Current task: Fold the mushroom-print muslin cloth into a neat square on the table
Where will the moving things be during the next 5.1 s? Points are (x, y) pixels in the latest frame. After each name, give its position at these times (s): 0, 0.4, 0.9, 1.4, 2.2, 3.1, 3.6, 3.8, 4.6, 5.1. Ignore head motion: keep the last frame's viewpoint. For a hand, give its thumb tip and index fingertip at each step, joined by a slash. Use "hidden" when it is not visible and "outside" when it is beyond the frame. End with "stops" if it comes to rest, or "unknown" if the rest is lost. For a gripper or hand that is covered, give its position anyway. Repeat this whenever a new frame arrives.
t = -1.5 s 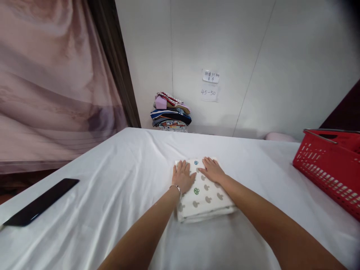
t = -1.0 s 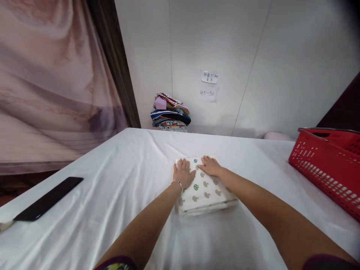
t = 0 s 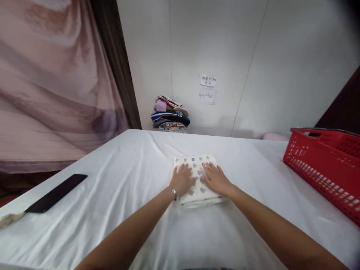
folded mushroom-print muslin cloth: (198, 181) (198, 180) (198, 179) (193, 181) (189, 183) (198, 179) (196, 172) (196, 172) stops
left hand: (194, 176)/(191, 168) (198, 187)/(194, 176) (196, 211)/(199, 191) (166, 196)/(179, 185) (195, 212)/(197, 193) (189, 201)/(195, 191) (173, 186)/(174, 181) (168, 183)/(169, 182) (169, 175)/(172, 172) (168, 175)/(172, 172)
right hand: (202, 175)/(202, 166) (204, 183)/(203, 174) (220, 183)/(218, 173) (216, 194)/(211, 185) (193, 169)/(193, 160) (200, 160)/(207, 161) (189, 176)/(189, 175) (189, 189)/(190, 188) (194, 196)/(189, 188) (201, 197)/(196, 192)

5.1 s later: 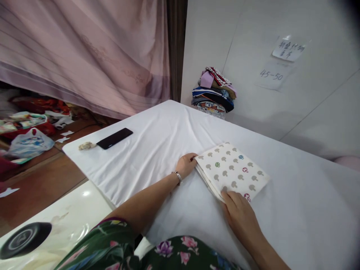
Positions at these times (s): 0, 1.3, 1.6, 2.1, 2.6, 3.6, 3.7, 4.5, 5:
folded mushroom-print muslin cloth: (231, 173) (230, 174) (225, 173) (226, 174) (241, 186) (239, 185) (238, 185) (242, 185) (245, 187)
left hand: (195, 160)/(200, 159) (221, 184)/(226, 173) (220, 183)/(226, 173) (220, 184)/(225, 173) (223, 192)/(227, 186) (231, 222)/(228, 213) (231, 225)/(227, 218) (229, 224)/(227, 219) (233, 226)/(227, 217)
right hand: (225, 203)/(220, 194) (234, 212)/(224, 202) (245, 176)/(245, 166) (243, 159)/(242, 156) (262, 176)/(265, 183) (221, 155)/(217, 152) (216, 153)/(213, 155) (211, 159)/(210, 151) (209, 168)/(210, 157)

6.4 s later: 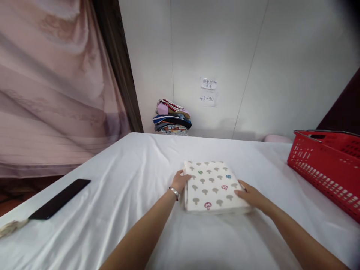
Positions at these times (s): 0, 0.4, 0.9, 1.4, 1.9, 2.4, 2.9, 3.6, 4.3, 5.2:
folded mushroom-print muslin cloth: (213, 185) (210, 190) (209, 192) (206, 193) (207, 192) (207, 191) (206, 191) (207, 191) (207, 190) (207, 188)
left hand: (191, 176)/(185, 172) (186, 180)/(182, 177) (187, 186)/(183, 187) (188, 185)/(185, 189) (187, 186)/(184, 181) (188, 186)/(184, 182) (189, 186)/(183, 187) (188, 185)/(184, 192) stops
right hand: (236, 189)/(235, 180) (234, 192)/(232, 182) (196, 171)/(193, 165) (184, 159)/(189, 166) (186, 155)/(188, 164) (187, 154)/(189, 163) (186, 155)/(187, 162) (180, 163)/(185, 168) (177, 168)/(178, 161) (185, 171)/(189, 163)

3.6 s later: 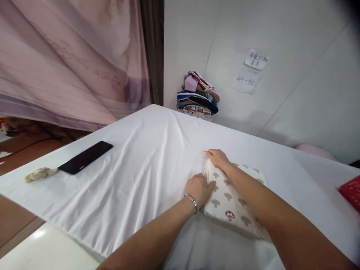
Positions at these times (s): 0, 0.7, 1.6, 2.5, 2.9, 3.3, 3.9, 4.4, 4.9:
folded mushroom-print muslin cloth: (235, 194) (235, 193) (235, 191) (238, 194) (245, 188) (245, 190) (243, 190) (249, 190) (261, 190)
left hand: (213, 181)/(206, 186) (212, 181)/(205, 184) (213, 182)/(204, 184) (213, 183)/(205, 175) (219, 187)/(211, 173) (226, 182)/(221, 163) (226, 183)/(224, 172) (223, 174)/(222, 158) (230, 158)/(227, 152)
right hand: (205, 152)/(209, 159) (202, 157)/(203, 150) (211, 163)/(215, 155) (265, 191)/(272, 181) (269, 186)/(274, 174) (263, 186)/(262, 170) (262, 171)/(264, 165) (267, 164)/(263, 149) (303, 169)/(295, 138)

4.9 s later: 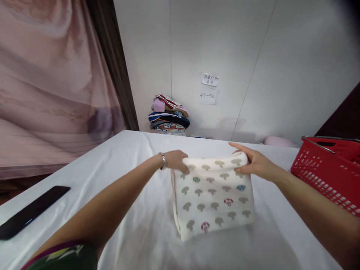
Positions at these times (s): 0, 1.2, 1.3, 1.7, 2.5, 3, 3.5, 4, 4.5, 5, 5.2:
folded mushroom-print muslin cloth: (213, 196) (198, 175) (197, 175) (197, 176) (196, 179) (195, 178) (196, 177) (196, 178) (198, 179) (200, 182) (201, 182)
left hand: (188, 173)/(187, 166) (178, 189)/(185, 184) (179, 185)/(185, 185) (179, 192)/(185, 193) (198, 198)/(190, 181) (198, 198)/(190, 181) (199, 200)/(190, 181) (199, 200)/(190, 181) (199, 199)/(190, 181) (199, 204)/(191, 183) (197, 196)/(191, 185)
right hand: (236, 169)/(230, 143) (220, 192)/(214, 188) (221, 192)/(215, 188) (223, 195)/(216, 191) (205, 182)/(203, 174) (178, 169)/(180, 161) (174, 167)/(175, 160) (176, 167)/(176, 161) (214, 171)/(217, 164) (216, 180)/(223, 173) (217, 180)/(225, 175)

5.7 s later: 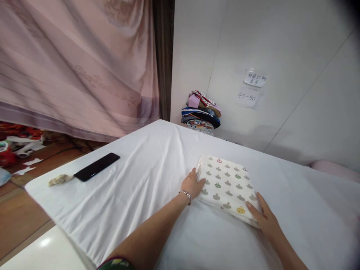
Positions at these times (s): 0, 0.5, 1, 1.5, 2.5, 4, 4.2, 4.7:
folded mushroom-print muslin cloth: (227, 186) (236, 193) (238, 194) (241, 205) (239, 205) (240, 200) (243, 202) (237, 199)
left hand: (204, 179)/(196, 169) (215, 195)/(204, 180) (213, 166)/(205, 160) (213, 201)/(207, 192) (217, 184)/(212, 180) (223, 185)/(220, 177) (248, 218)/(245, 199) (256, 244)/(258, 221)
right hand: (249, 200)/(258, 193) (268, 201)/(278, 195) (269, 202)/(276, 199) (261, 183)/(261, 177) (237, 189)/(235, 178) (265, 252)/(254, 226) (284, 218)/(277, 211) (269, 188)/(270, 183)

